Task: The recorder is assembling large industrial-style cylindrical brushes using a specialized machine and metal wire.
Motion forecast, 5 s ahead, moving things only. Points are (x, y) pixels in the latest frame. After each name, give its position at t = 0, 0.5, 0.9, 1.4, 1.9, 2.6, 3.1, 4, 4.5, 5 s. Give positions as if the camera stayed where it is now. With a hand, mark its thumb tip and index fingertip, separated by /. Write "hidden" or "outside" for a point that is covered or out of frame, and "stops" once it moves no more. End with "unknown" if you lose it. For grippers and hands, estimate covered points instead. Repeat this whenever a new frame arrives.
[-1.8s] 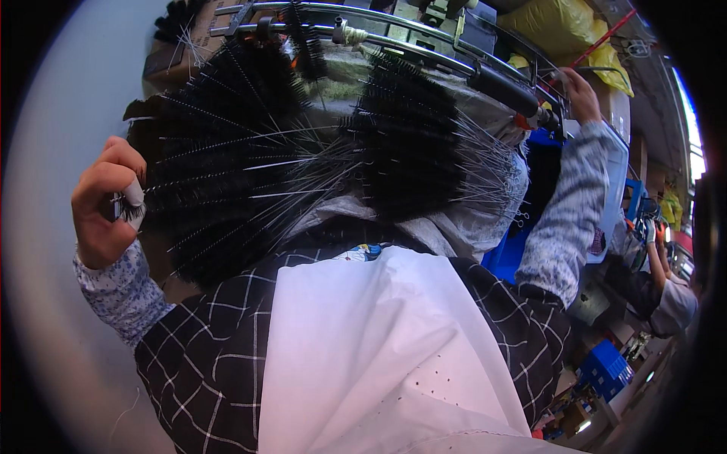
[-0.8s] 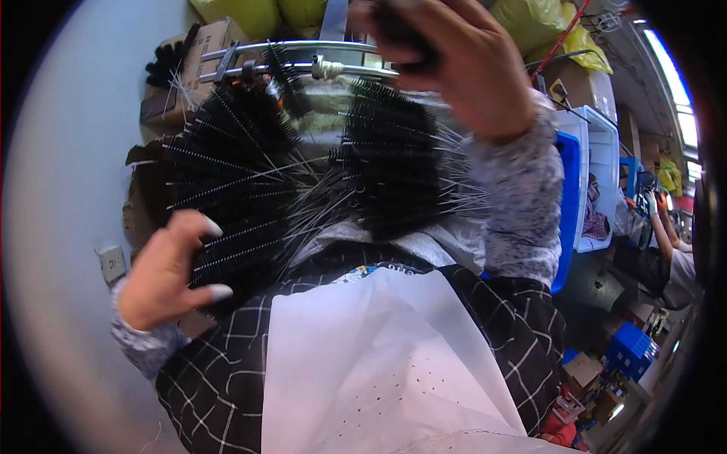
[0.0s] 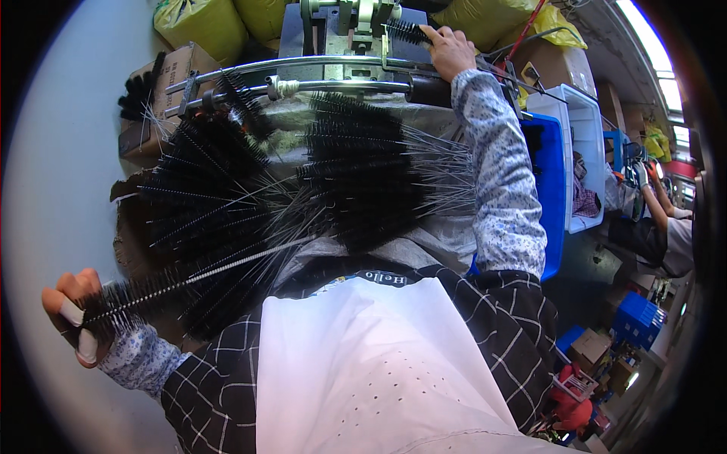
black wire-stem brush: (443, 42) (456, 41) (399, 28) (378, 27) (462, 38) hidden hidden hidden hidden hidden
black wire-stem brush: (182, 284) (150, 261) (159, 271) (167, 269) (193, 221) (369, 119) (445, 46) (435, 33) (360, 21) (460, 39)
black wire-stem brush: hidden hidden hidden hidden hidden hidden (223, 203) (124, 292) (171, 249) (187, 214)
sliding metal carriage with black grip: (437, 91) (442, 94) (388, 84) (364, 85) (449, 92) (441, 92) (441, 92) (424, 87) (339, 86) (447, 92)
left hand: (76, 331)/(74, 315) (45, 322)/(29, 289) (41, 307)/(28, 273) (48, 312)/(45, 298) (48, 247)/(42, 203) (253, 205)/(222, 128) (172, 243)/(172, 205) (24, 290)/(20, 269) (29, 243)/(38, 228) (54, 228)/(56, 186)
right hand: (429, 44)/(423, 27) (462, 58)/(474, 42) (416, 42)/(423, 32) (393, 40)/(401, 31) (478, 37)/(484, 31) (369, 125)/(356, 96) (434, 46)/(434, 31) (445, 47)/(452, 34) (381, 39)/(383, 30) (475, 39)/(476, 36)

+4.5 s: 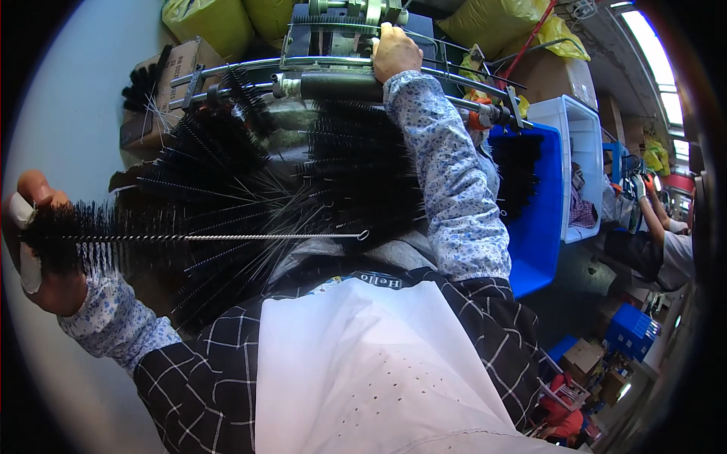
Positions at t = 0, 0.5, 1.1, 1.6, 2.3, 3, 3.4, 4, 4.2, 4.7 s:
black wire-stem brush: (363, 25) (461, 46) hidden hidden hidden hidden hidden hidden hidden hidden
black wire-stem brush: (170, 237) (188, 204) (368, 131) (448, 56) (452, 46) (395, 31) (372, 30) (460, 44) hidden hidden
black wire-stem brush: hidden hidden hidden hidden (141, 179) (119, 172) (123, 158) (242, 145) (318, 155) (454, 62)
sliding metal carriage with black grip: (340, 87) (447, 97) (439, 95) (439, 95) (439, 95) (379, 88) (349, 88) (449, 94) (439, 97) (439, 97)
left hand: (32, 224)/(41, 211) (57, 211)/(62, 171) (290, 151)/(298, 109) (178, 240)/(173, 208) (51, 230)/(41, 211) unknown
right hand: (384, 43)/(386, 35) (476, 46)/(478, 43) (419, 152)/(389, 112) (432, 56)/(432, 41) (428, 49)/(425, 26) (409, 46)/(417, 39) (382, 43)/(391, 36) (476, 50)/(472, 46) (504, 108)/(490, 93) (439, 60)/(440, 43)

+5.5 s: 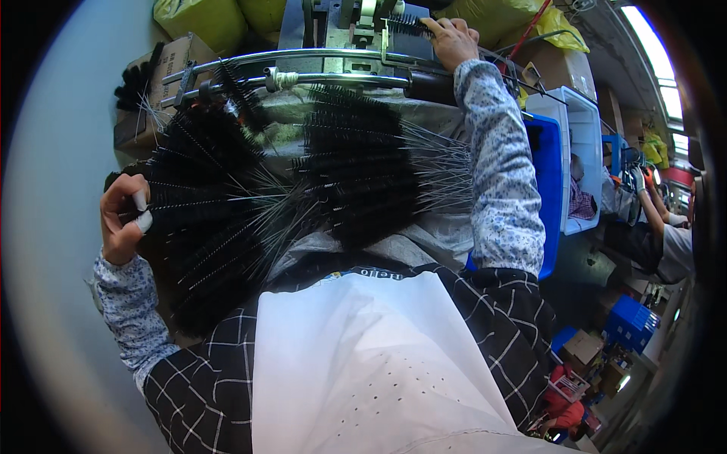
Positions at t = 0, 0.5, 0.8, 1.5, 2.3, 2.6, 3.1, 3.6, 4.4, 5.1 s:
black wire-stem brush: (218, 201) (186, 220) (192, 217) (321, 195) (445, 46) (446, 46) (450, 36) (423, 27) (442, 33) hidden
black wire-stem brush: hidden hidden hidden hidden hidden (227, 209) (128, 242) (115, 260) (152, 196) (360, 105)
sliding metal carriage with black grip: (438, 87) (438, 89) (439, 89) (439, 89) (439, 89) (439, 89) (439, 89) (412, 84) (433, 89) (434, 88)
left hand: (144, 220)/(140, 202) (98, 283)/(91, 258) (91, 275)/(83, 252) (257, 245)/(241, 191) (201, 270)/(196, 224) (163, 247)/(163, 224) (26, 296)/(28, 263) unknown
right hand: (431, 41)/(424, 22) (459, 52)/(470, 40) (437, 53)/(437, 29) (322, 206)/(302, 168) (428, 42)/(426, 27) (430, 43)/(426, 27) (445, 44)/(453, 21) (436, 43)/(444, 30) (454, 49)/(460, 36) (418, 135)/(395, 91)

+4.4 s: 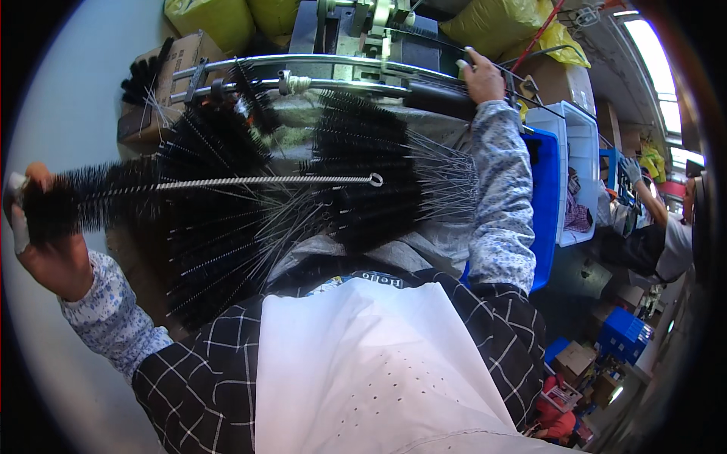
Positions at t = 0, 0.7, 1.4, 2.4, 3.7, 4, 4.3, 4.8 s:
black wire-stem brush: (159, 186) (379, 111) (453, 59) (439, 40) (476, 58) hidden hidden hidden
black wire-stem brush: hidden hidden (224, 212) (101, 207) (318, 110) (402, 91) (453, 62) (453, 52)
black bristle brush: (256, 99) (256, 99) (256, 99) (256, 99) hidden hidden (255, 96) (238, 111)
sliding metal carriage with black grip: (441, 100) (442, 99) (444, 98) (425, 94) (449, 101) stops
left hand: (18, 217)/(28, 184) (285, 102)/(298, 55) (155, 226)/(157, 193) unknown
right hand: (463, 62)/(470, 49) (430, 144)/(410, 100) (437, 56)/(438, 41) (450, 58)/(458, 44) (521, 93)/(511, 85) (433, 117)/(408, 81) (441, 63)/(440, 48) (439, 53)/(434, 36)

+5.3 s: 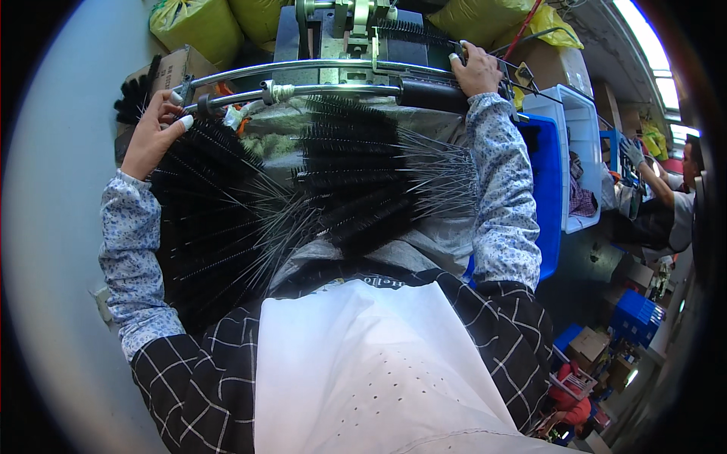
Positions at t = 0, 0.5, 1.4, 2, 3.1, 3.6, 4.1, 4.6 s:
black wire-stem brush: (443, 40) (378, 26) (458, 41) hidden hidden hidden hidden hidden
black wire-stem brush: hidden (218, 191) (147, 108) (369, 91) (447, 42) (401, 31) (377, 30) (453, 40)
black wire-stem brush: hidden hidden hidden hidden (212, 205) (123, 187) (122, 135) (228, 105)
sliding metal carriage with black grip: (434, 94) (366, 86) (446, 95) (441, 98) (441, 98) (386, 89) (362, 88) (446, 95)
left hand: (188, 117)/(182, 98) (178, 174)/(179, 152) unknown
right hand: (455, 56)/(465, 40) (401, 41)/(404, 36) (477, 47)/(480, 42) (379, 103)/(365, 75) (448, 52)/(457, 29) (417, 45)/(423, 36) (397, 45)/(406, 33) (477, 44)/(478, 40)

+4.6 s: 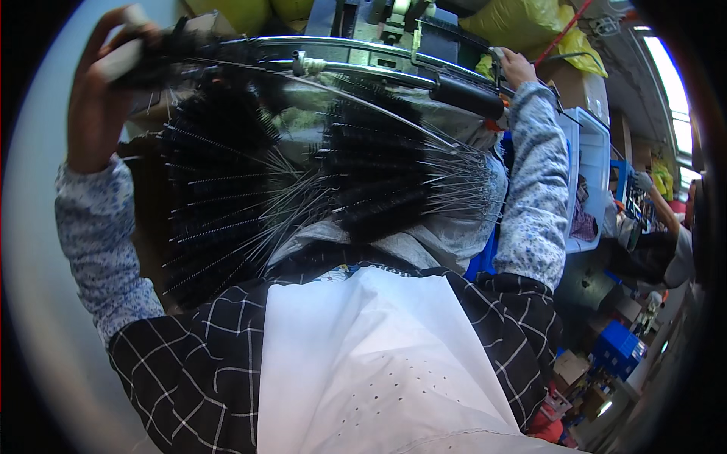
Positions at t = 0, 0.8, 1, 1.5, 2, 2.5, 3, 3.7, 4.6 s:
black wire-stem brush: (256, 68) (475, 58) (471, 53) (477, 42) (465, 38) (385, 13) (474, 42) hidden hidden
black wire-stem brush: hidden hidden hidden hidden (195, 152) (119, 157) (115, 103) (414, 70) (472, 52)
sliding metal carriage with black grip: (468, 96) (462, 95) (462, 95) (462, 95) (449, 90) (356, 72) (462, 94) hidden (460, 94)
left hand: (100, 65)/(137, 15) (221, 192)/(227, 156) (218, 207)/(224, 172) (210, 191)/(217, 169) (115, 161)/(110, 150) unknown
right hand: (505, 52)/(505, 48) (460, 54)/(462, 39) (458, 47)/(460, 33) (459, 43)/(452, 23) (477, 56)/(486, 44) (405, 33)/(407, 25) (483, 57)/(488, 48) (419, 93)/(407, 57) (461, 54)/(459, 37)

